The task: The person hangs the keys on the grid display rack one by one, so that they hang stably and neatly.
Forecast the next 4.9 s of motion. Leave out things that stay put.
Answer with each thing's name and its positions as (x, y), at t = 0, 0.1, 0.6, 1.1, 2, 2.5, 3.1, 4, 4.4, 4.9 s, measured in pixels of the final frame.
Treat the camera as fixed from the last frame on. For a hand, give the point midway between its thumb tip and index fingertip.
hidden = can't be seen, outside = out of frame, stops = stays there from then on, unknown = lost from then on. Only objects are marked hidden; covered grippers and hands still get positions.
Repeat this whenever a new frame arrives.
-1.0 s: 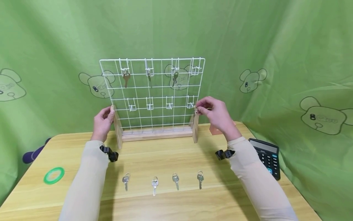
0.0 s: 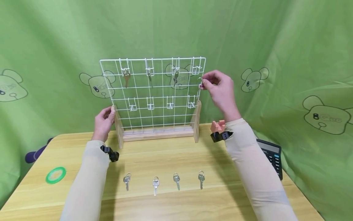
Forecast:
metal key with ring: (201, 87) (202, 84) (202, 75) (202, 76) (197, 77) stops
right hand: (211, 80) (211, 77) (213, 69) (212, 70) (206, 97) (189, 121) (169, 145) (147, 163) (141, 168) (136, 173)

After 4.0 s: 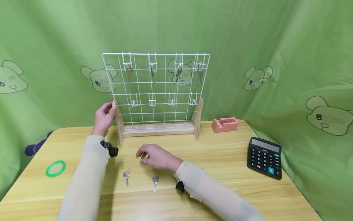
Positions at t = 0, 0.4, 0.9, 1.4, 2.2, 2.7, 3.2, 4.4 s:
metal key with ring: (127, 176) (127, 176) (127, 176) (126, 177) (129, 164) (133, 158) (134, 144) (133, 122)
right hand: (148, 159) (142, 164) (137, 169) (139, 170) (139, 160) (142, 152) (142, 140) (142, 117)

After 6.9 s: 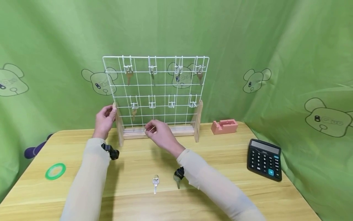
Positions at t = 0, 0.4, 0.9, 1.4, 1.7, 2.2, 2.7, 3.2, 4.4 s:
metal key with ring: (156, 183) (156, 183) (156, 183) (156, 183) (156, 183) (156, 184) (155, 183) (157, 176) (154, 141)
right hand: (155, 131) (157, 140) (162, 153) (165, 168) (166, 173) (165, 175) (166, 174) (165, 168) (163, 137)

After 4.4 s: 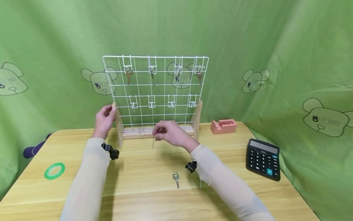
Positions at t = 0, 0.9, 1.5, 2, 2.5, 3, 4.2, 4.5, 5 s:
metal key with ring: (153, 141) (152, 123) (152, 114) stops
right hand: (163, 136) (163, 118) (162, 110) (162, 108) (163, 108) (166, 114) (179, 145) (182, 153) (184, 168)

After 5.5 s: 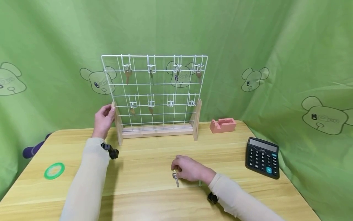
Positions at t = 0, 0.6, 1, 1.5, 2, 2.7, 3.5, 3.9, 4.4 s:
metal key with ring: (176, 177) (175, 177) (175, 178) (175, 176) (173, 168) (175, 158) (176, 134) (176, 127) (174, 117)
right hand: (182, 172) (183, 172) (181, 171) (181, 168) (181, 162) (184, 151) (186, 128) (185, 121) (183, 113)

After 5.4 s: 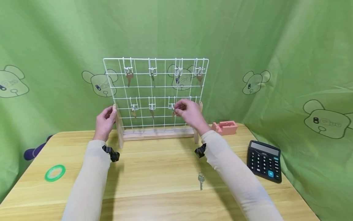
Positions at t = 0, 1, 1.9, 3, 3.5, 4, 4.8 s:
metal key with ring: (201, 180) (201, 180) (201, 180) (201, 179) (202, 179) (200, 176) (199, 164)
right hand: (184, 110) (194, 133) (208, 168) (209, 172) (209, 169) (209, 167) (209, 157)

